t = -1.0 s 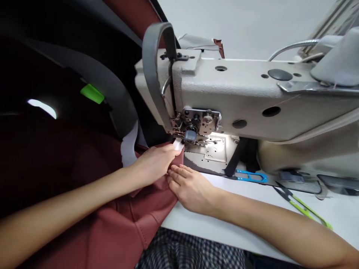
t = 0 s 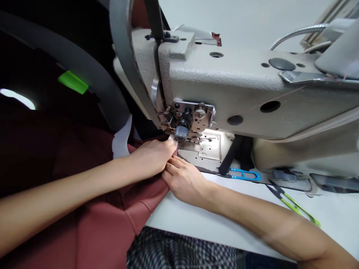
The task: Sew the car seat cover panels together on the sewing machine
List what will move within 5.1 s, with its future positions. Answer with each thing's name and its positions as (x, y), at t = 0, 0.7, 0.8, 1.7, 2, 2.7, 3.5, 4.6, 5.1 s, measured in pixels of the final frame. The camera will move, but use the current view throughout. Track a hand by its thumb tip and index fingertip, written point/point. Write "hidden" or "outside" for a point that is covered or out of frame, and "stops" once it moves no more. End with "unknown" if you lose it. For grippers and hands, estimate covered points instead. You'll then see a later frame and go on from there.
maroon car seat cover with grey backing: (84, 205) (87, 204) (86, 205) (81, 206) (87, 203) (93, 198) (97, 199) (88, 204) (92, 197)
left hand: (170, 154)/(172, 154) (168, 155)/(170, 158) (168, 155)/(172, 157) (166, 151)/(173, 156) (166, 151)/(173, 156) (168, 147)/(177, 150) (169, 150)/(171, 153) (170, 139)/(169, 137) unknown
right hand: (164, 181)/(163, 174) (162, 183)/(161, 174) (164, 179)/(162, 170) (166, 175)/(159, 163) (165, 176)/(160, 163) (167, 166)/(165, 156) (162, 178)/(158, 167) (160, 183)/(150, 173) (172, 173)/(166, 159)

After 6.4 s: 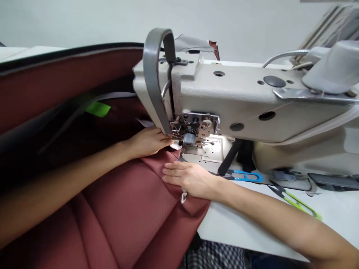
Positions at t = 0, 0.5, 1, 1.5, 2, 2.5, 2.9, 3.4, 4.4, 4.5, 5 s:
maroon car seat cover with grey backing: (107, 187) (112, 185) (116, 193) (115, 193) (118, 200) (116, 199) (114, 193) (108, 189) (108, 154) (108, 154) (112, 154)
left hand: (165, 141)/(170, 146) (173, 147)/(173, 153) (174, 150)/(177, 151) (177, 154)/(177, 155) (172, 154)/(181, 153) (171, 152)/(175, 155) (167, 145)/(178, 147) (166, 152)/(174, 156) (170, 154)/(176, 155) (171, 153)/(176, 154) (173, 153)/(179, 149)
right hand: (172, 185)/(161, 178) (177, 182)/(165, 177) (178, 173)/(169, 167) (183, 170)/(176, 162) (181, 171)/(176, 174) (187, 161)/(179, 166) (184, 179)/(177, 182) (159, 222)/(149, 211) (141, 196)/(135, 184) (141, 196)/(135, 184) (138, 191)/(134, 181)

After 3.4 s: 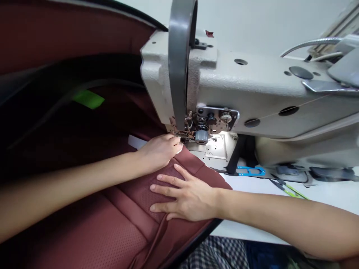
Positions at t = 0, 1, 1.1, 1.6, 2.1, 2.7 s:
maroon car seat cover with grey backing: (107, 191) (104, 153) (104, 153) (109, 152) (90, 140) (101, 138)
left hand: (168, 148)/(176, 153) (172, 150)/(178, 151) (173, 149)/(178, 150) (176, 149)/(182, 145) (176, 148)/(178, 151) (169, 152)/(179, 151)
right hand: (166, 221)/(153, 210) (144, 196)/(137, 184) (144, 196)/(137, 183) (140, 191)/(134, 180) (138, 177)/(137, 166) (125, 209)/(125, 186)

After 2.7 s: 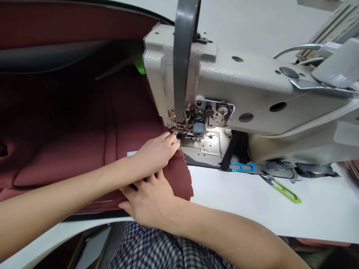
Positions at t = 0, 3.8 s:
maroon car seat cover with grey backing: (95, 131) (112, 105)
left hand: (164, 148)/(175, 148) (170, 153)/(176, 153)
right hand: (118, 204)/(118, 181) (85, 217)/(85, 216)

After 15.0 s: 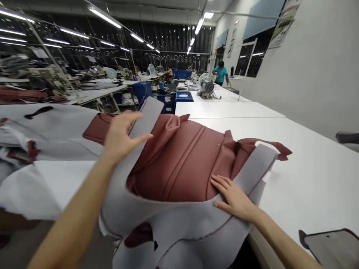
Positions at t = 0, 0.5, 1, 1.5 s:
maroon car seat cover with grey backing: (188, 172) (202, 176) (224, 130) (261, 161)
left hand: (162, 134)/(154, 124) (183, 127)/(178, 113) unknown
right hand: (213, 203)/(211, 180) (238, 209)/(226, 208) (244, 176)/(239, 173) (239, 221)/(240, 218)

